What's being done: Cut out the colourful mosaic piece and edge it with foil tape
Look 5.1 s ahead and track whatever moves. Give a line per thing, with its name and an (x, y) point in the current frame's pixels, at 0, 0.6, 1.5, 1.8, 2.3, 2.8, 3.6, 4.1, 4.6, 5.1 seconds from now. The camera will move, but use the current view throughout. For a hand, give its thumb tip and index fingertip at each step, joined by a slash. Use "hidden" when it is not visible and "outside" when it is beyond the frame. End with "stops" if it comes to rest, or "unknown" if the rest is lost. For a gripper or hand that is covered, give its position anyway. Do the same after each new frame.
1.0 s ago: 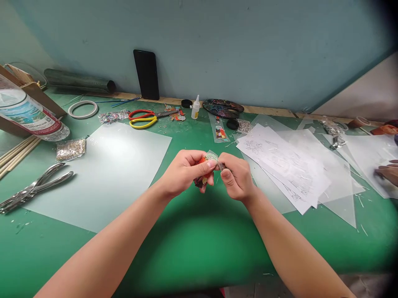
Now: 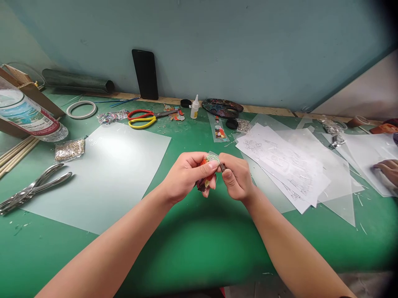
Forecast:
colourful patterned cut-out piece: (205, 170) (213, 173) (207, 175) (207, 174) (206, 175) (207, 176) (217, 180) (209, 166) (205, 148) (195, 123)
black and teal utility knife: (223, 167) (239, 161) (222, 168) (223, 168) (223, 168) (223, 168) (237, 162) (237, 163) (235, 163) (239, 152)
left hand: (221, 162)/(215, 174) (234, 172)/(223, 184) (223, 163)/(216, 175) (224, 163)/(217, 175) (223, 163)/(218, 175) (222, 162)/(217, 175) (236, 178)/(228, 190) (227, 171)/(209, 181) (209, 145)/(201, 146) (222, 127)/(214, 150)
right hand: (223, 172)/(220, 177) (244, 156)/(232, 166) (223, 174)/(219, 179) (224, 173)/(220, 179) (223, 172)/(221, 178) (224, 173)/(221, 179) (241, 158)/(230, 168) (221, 162)/(222, 169) (222, 153)/(222, 162) (219, 132)/(217, 149)

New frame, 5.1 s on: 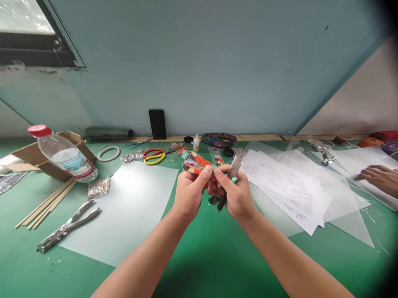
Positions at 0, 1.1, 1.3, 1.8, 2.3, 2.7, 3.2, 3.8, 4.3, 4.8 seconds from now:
colourful patterned cut-out piece: (198, 163) (187, 129) (189, 130) (193, 132) (194, 133) (196, 134) (194, 132) (188, 124) (189, 123) (192, 125)
black and teal utility knife: (229, 180) (213, 139) (213, 139) (218, 142) (221, 142) (224, 142) (234, 143) (227, 145) (214, 145) (216, 145)
left hand: (215, 165)/(213, 180) (210, 124)/(196, 153) (209, 125)/(198, 153) (212, 129)/(208, 153) (215, 130)/(210, 156) (217, 132)/(208, 159) (212, 136)/(198, 160) (207, 132)/(204, 154) (209, 132)/(193, 157) (214, 133)/(195, 160)
right hand: (214, 168)/(215, 179) (211, 144)/(208, 152) (211, 145)/(209, 153) (217, 147)/(211, 153) (221, 147)/(213, 152) (224, 146)/(214, 152) (245, 130)/(225, 141) (231, 134)/(216, 147) (214, 146)/(210, 155) (217, 147)/(212, 156)

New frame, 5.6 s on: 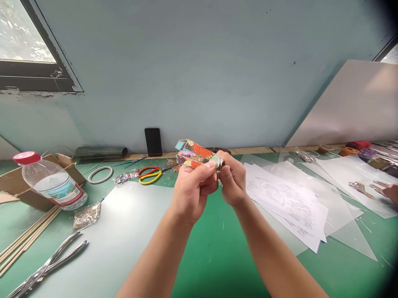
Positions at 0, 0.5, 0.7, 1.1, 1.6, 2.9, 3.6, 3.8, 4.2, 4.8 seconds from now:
colourful patterned cut-out piece: (197, 154) (192, 151) (191, 150) (193, 153) (216, 161) (199, 144) (200, 146) (210, 147) (202, 144) (199, 144)
black and teal utility knife: (221, 166) (223, 166) (219, 167) (219, 169) (237, 155) (214, 165) (216, 165) (230, 165) (225, 168) (221, 168)
left hand: (216, 163)/(199, 184) (210, 161)/(194, 186) (210, 160)/(194, 185) (212, 160)/(205, 184) (233, 178)/(219, 193) (212, 155)/(205, 174) (214, 158)/(206, 175) (221, 162)/(211, 182) (215, 158)/(213, 179) (213, 157)/(213, 179)
right hand: (222, 166)/(214, 177) (225, 167)/(218, 177) (221, 169)/(214, 179) (222, 167)/(216, 180) (243, 146)/(230, 162) (214, 170)/(216, 177) (216, 171)/(213, 178) (237, 153)/(229, 166) (227, 169)/(221, 177) (222, 172)/(218, 180)

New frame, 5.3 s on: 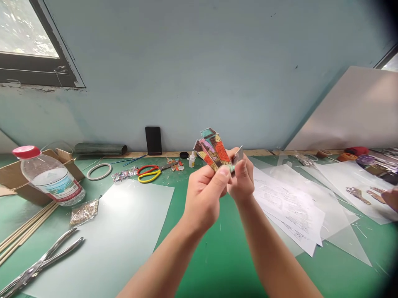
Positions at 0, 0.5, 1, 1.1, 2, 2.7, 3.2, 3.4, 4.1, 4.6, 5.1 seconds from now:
colourful patterned cut-out piece: (213, 151) (203, 146) (204, 146) (204, 146) (206, 145) (209, 147) (222, 152) (216, 150) (219, 149) (199, 192) (189, 214)
black and teal utility knife: (237, 162) (226, 168) (227, 166) (227, 166) (227, 167) (227, 168) (237, 171) (237, 162) (234, 167) (221, 212) (210, 219)
left hand: (227, 167)/(227, 188) (219, 160)/(216, 183) (222, 160)/(220, 183) (221, 160)/(219, 183) (222, 161)/(219, 185) (221, 163)/(213, 187) (232, 171)/(224, 192) (228, 168)/(223, 189) (209, 160)/(203, 176) (197, 197)/(192, 204) (188, 203)/(188, 214)
right hand: (239, 160)/(227, 171) (227, 172)/(221, 183) (228, 170)/(223, 182) (228, 170)/(223, 182) (229, 170)/(225, 184) (228, 170)/(223, 185) (233, 159)/(223, 176) (245, 153)/(227, 167) (220, 152)/(222, 166) (201, 200)/(208, 198) (193, 213)/(199, 215)

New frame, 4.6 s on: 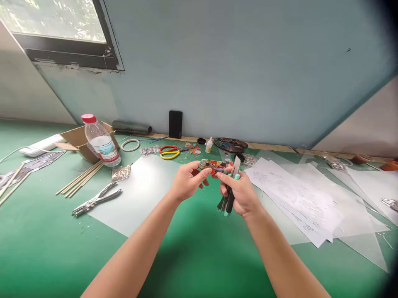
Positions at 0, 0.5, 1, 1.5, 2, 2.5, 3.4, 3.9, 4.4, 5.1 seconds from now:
colourful patterned cut-out piece: (215, 166) (204, 184) (206, 189) (204, 197) (203, 186) (199, 189) (200, 193) stops
black and teal utility knife: (233, 185) (222, 190) (223, 187) (223, 188) (221, 188) (217, 186) (213, 192) (213, 192) (214, 193) (219, 186)
left hand: (213, 168)/(207, 175) (205, 173)/(203, 183) (209, 177)/(207, 183) (212, 182)/(204, 189) (213, 183)/(205, 190) (210, 180)/(205, 188) (210, 188)/(208, 194) (212, 188)/(209, 195) (213, 190)/(208, 197) (215, 189)/(206, 196)
right hand: (216, 172)/(222, 174) (208, 183)/(212, 187) (209, 182)/(212, 187) (209, 181)/(210, 186) (210, 177)/(211, 186) (212, 189)/(213, 191) (209, 195)/(211, 201) (210, 196)/(214, 201) (210, 197)/(213, 200) (214, 189)/(209, 187)

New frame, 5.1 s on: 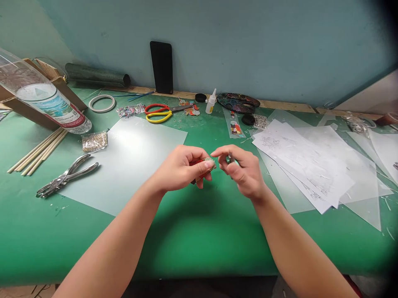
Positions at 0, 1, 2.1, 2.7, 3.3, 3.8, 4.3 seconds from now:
colourful patterned cut-out piece: (200, 173) (200, 165) (200, 143) (202, 145) (204, 146) (205, 141) (211, 138)
black and teal utility knife: (229, 161) (229, 166) (237, 160) (237, 158) (237, 162) (232, 163) (230, 168)
left hand: (225, 166)/(209, 173) (211, 166)/(205, 175) (207, 140)/(199, 146) (207, 142)/(198, 151) (216, 150)/(210, 156) (213, 145)/(201, 160) (203, 135)/(197, 150)
right hand: (223, 166)/(213, 161) (212, 161)/(212, 167) (219, 149)/(218, 158) (217, 148)/(217, 157) (221, 151)/(220, 159) (215, 151)/(222, 156) (219, 147)/(228, 153)

